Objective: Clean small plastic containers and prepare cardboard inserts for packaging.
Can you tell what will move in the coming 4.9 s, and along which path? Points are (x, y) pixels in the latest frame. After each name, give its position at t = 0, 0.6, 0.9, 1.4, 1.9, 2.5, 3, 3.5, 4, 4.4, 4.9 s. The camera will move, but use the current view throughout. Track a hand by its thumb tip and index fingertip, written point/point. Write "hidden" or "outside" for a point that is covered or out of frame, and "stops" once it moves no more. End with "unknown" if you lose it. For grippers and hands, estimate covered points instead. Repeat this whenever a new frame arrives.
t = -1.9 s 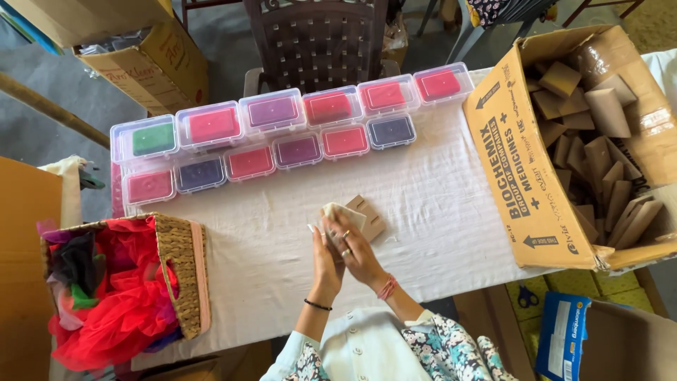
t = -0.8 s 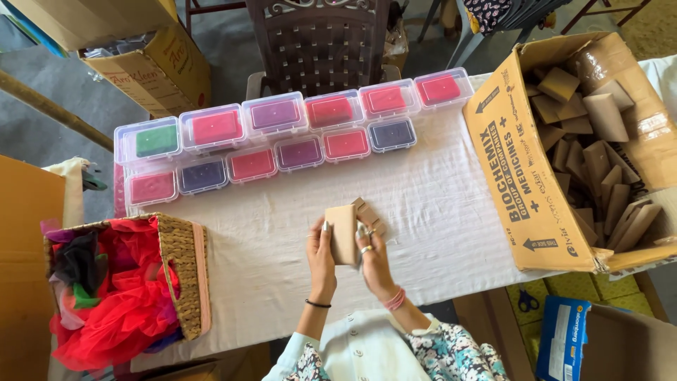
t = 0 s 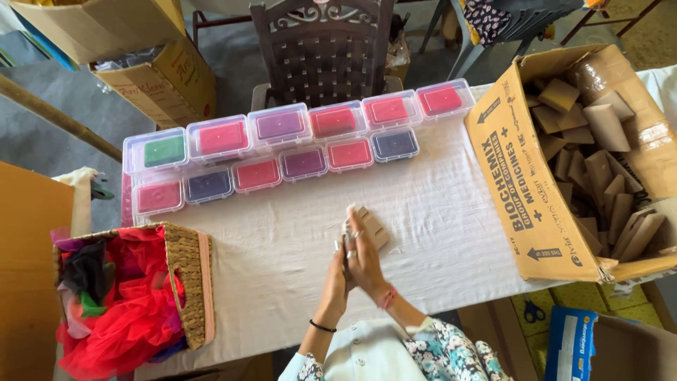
brown slotted case half: (347, 254) (320, 236) (317, 247) (339, 259) (337, 254) (328, 251) (288, 239) (273, 263) stops
brown slotted case half: (372, 228) (372, 228) (372, 228) (372, 228) (372, 228) (372, 228) (372, 228) (363, 221) (345, 251) (336, 241) (341, 242)
white wiping cloth: (350, 220) (323, 236) (342, 246) (332, 232) (327, 225) (323, 227) (350, 247) (351, 223) (341, 225) (324, 231) (332, 228)
left hand: (335, 250)/(343, 239) (305, 242)/(324, 235) (299, 239)/(311, 235) (326, 245)/(341, 234) (318, 246)/(337, 234) (312, 246)/(330, 237) (298, 241)/(280, 230) (319, 247)/(298, 232) (330, 244)/(346, 235) (322, 238)/(343, 227) (324, 243)/(346, 230)
right hand: (347, 243)/(346, 216) (324, 262)/(314, 237) (346, 253)/(332, 237) (341, 242)/(330, 221) (342, 234)/(327, 209) (339, 240)/(325, 215) (356, 254)/(348, 241) (354, 242)/(360, 220) (352, 246)/(348, 224) (342, 257)/(328, 230) (343, 253)/(334, 228)

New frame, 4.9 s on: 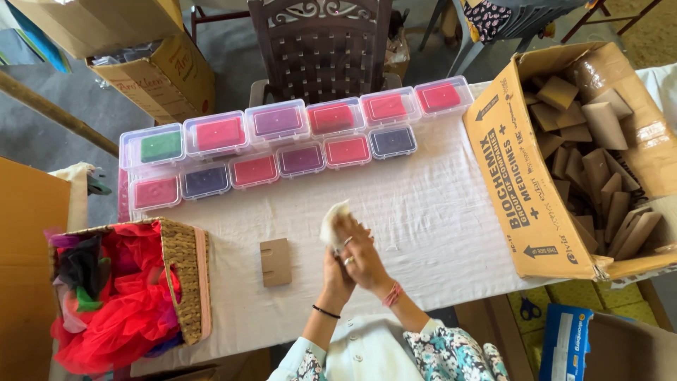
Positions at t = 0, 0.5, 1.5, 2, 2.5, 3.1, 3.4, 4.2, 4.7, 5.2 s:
brown slotted case half: (343, 239) (339, 239) (331, 238) (338, 250) (338, 246) (329, 230) (339, 245) (344, 247) (332, 241) (337, 242)
white wiping cloth: (334, 224) (334, 233) (348, 253) (351, 243) (352, 249) (323, 247) (335, 235) (347, 226) stops
left hand: (326, 240)/(348, 227) (340, 236)/(353, 224) (325, 234)/(322, 228) (330, 243)/(344, 238) (331, 241)/(345, 236) (316, 231)/(333, 220) (325, 235)/(341, 228) (335, 238)/(339, 222) (320, 237)/(335, 228) (326, 235)/(342, 226)
right hand: (345, 250)/(336, 225) (331, 248)/(330, 214) (352, 248)/(344, 237) (340, 244)/(341, 225) (339, 241)/(345, 214) (324, 250)/(324, 220) (342, 216)/(336, 197) (344, 228)/(344, 202) (335, 234)/(337, 206) (340, 231)/(346, 202)

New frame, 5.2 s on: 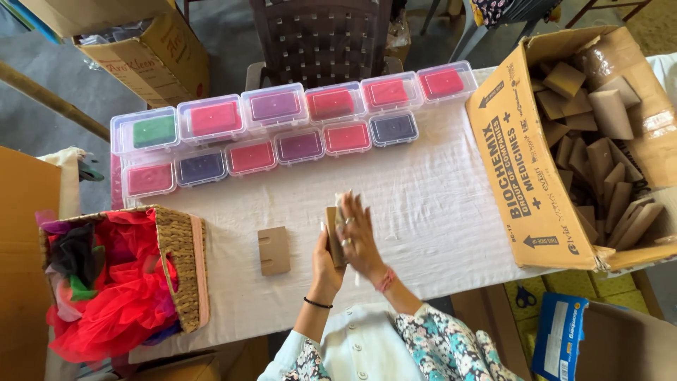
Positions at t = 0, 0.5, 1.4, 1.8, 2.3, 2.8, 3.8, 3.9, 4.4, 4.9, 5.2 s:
brown slotted case half: (335, 236) (334, 235) (341, 241) (341, 245) (310, 230) (340, 244) (344, 243) (347, 243) (312, 229) (343, 242) (341, 245)
white wiping cloth: (342, 218) (340, 211) (364, 234) (343, 215) (345, 240) (335, 231) (339, 210) (340, 211) (317, 234) (341, 221) (335, 232)
left hand: (324, 228)/(341, 219) (323, 230)/(339, 220) (328, 230)/(345, 229) (328, 228)/(344, 222) (288, 224)/(311, 213) (325, 231)/(335, 221) (330, 228)/(344, 224) (335, 230)/(347, 235) (294, 223)/(314, 207) (320, 230)/(340, 225) (325, 232)/(335, 228)
right hand: (339, 225)/(345, 195) (337, 227)/(342, 195) (371, 209)/(367, 209) (348, 224)/(350, 203) (354, 245)/(342, 243) (344, 242)/(337, 228) (349, 218)/(343, 200) (353, 217)/(345, 199) (329, 261)/(323, 251) (344, 231)/(343, 210) (353, 236)/(346, 220)

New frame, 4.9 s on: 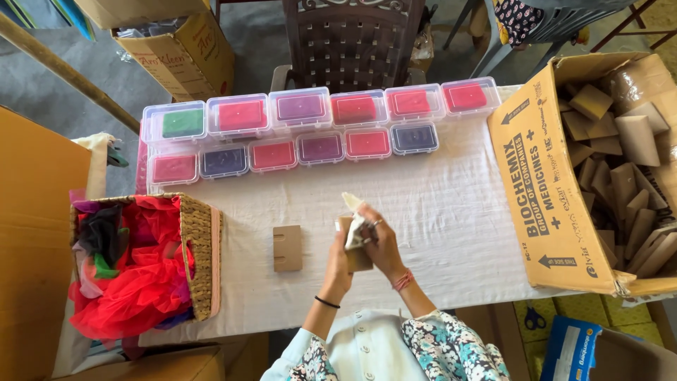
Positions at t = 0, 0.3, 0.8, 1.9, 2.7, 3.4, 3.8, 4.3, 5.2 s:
brown slotted case half: (287, 248) (287, 248) (287, 248) (287, 248) (287, 248) (283, 243) (311, 242) (331, 233) (333, 237)
brown slotted case half: (355, 246) (353, 247) (336, 236) (337, 226) (362, 252) (280, 242) (313, 242) (334, 232) (335, 235)
white wiping cloth: (357, 223) (350, 233) (343, 236) (343, 244) (377, 236) (411, 219) (412, 227) stops
left hand: (334, 232)/(354, 228) (339, 234)/(348, 231) (319, 229)/(332, 225) (329, 230)/(345, 221) (352, 242)/(368, 247) (299, 247)/(266, 239) (320, 244)/(294, 231) (330, 239)/(326, 226) (335, 242)/(331, 227)
right hand: (358, 233)/(358, 213) (367, 240)/(361, 223) (350, 256)/(346, 236) (354, 246)/(347, 221) (386, 212)/(386, 211) (390, 225)/(401, 208) (360, 240)/(365, 219) (343, 256)/(344, 231) (345, 265)/(344, 239)

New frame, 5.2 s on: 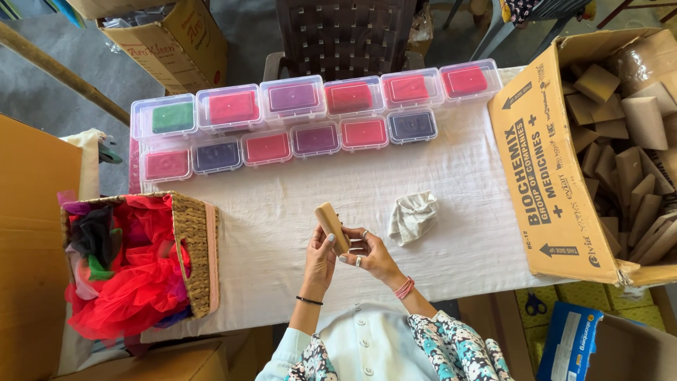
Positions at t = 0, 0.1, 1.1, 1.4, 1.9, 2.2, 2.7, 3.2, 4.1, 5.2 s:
brown slotted case half: (331, 230) (332, 230) (339, 229) (342, 235) (349, 241) (351, 231) (367, 239) (368, 238) (354, 237) (348, 237)
brown slotted case half: (333, 228) (334, 229) (339, 228) (342, 233) (349, 240) (351, 229) (367, 238) (368, 236) (354, 236) (349, 236)
white wiping cloth: (413, 218) (413, 218) (413, 218) (406, 217) (362, 224) (353, 234) (364, 238) (392, 224) (356, 231) (353, 236)
left hand: (334, 235)/(330, 219) (335, 236)/(331, 220) (339, 238)/(331, 229) (340, 241)/(331, 231) (347, 247)/(343, 232) (344, 251)/(337, 228) (358, 249)/(348, 226) (359, 245)/(349, 227) (351, 245)/(339, 227) (345, 240)/(349, 233)
right hand: (343, 258)/(342, 231) (344, 259)/(343, 233) (356, 246)/(365, 221) (402, 232)/(402, 217) (353, 244)/(346, 223) (362, 241)/(354, 222) (374, 219)/(381, 198) (401, 222)/(396, 213) (371, 237)/(366, 214) (364, 239)/(356, 230)

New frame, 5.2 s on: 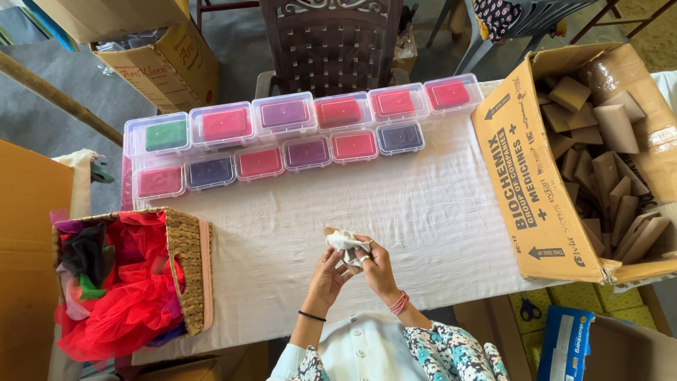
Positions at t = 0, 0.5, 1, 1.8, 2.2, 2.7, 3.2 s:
brown slotted case half: (343, 247) (360, 267) (362, 274) (345, 254) (339, 248) (335, 248) (333, 251)
brown slotted case half: (344, 246) (362, 267) (364, 274) (347, 252) (339, 247) (335, 247) (334, 249)
white wiping cloth: (347, 246) (349, 241) (349, 249) (366, 241) (354, 248) (418, 224) (408, 223)
left hand: (340, 250)/(344, 243) (352, 258)/(357, 252) (352, 262)/(359, 259) (354, 261)/(343, 235) (336, 250)/(337, 246) (330, 250)/(329, 247) (332, 256)/(329, 248)
right hand: (358, 249)/(350, 239) (363, 251)/(349, 225) (359, 249)/(344, 231) (370, 237)/(352, 236) (363, 247)/(356, 237) (377, 243)/(388, 217) (337, 272)/(342, 234)

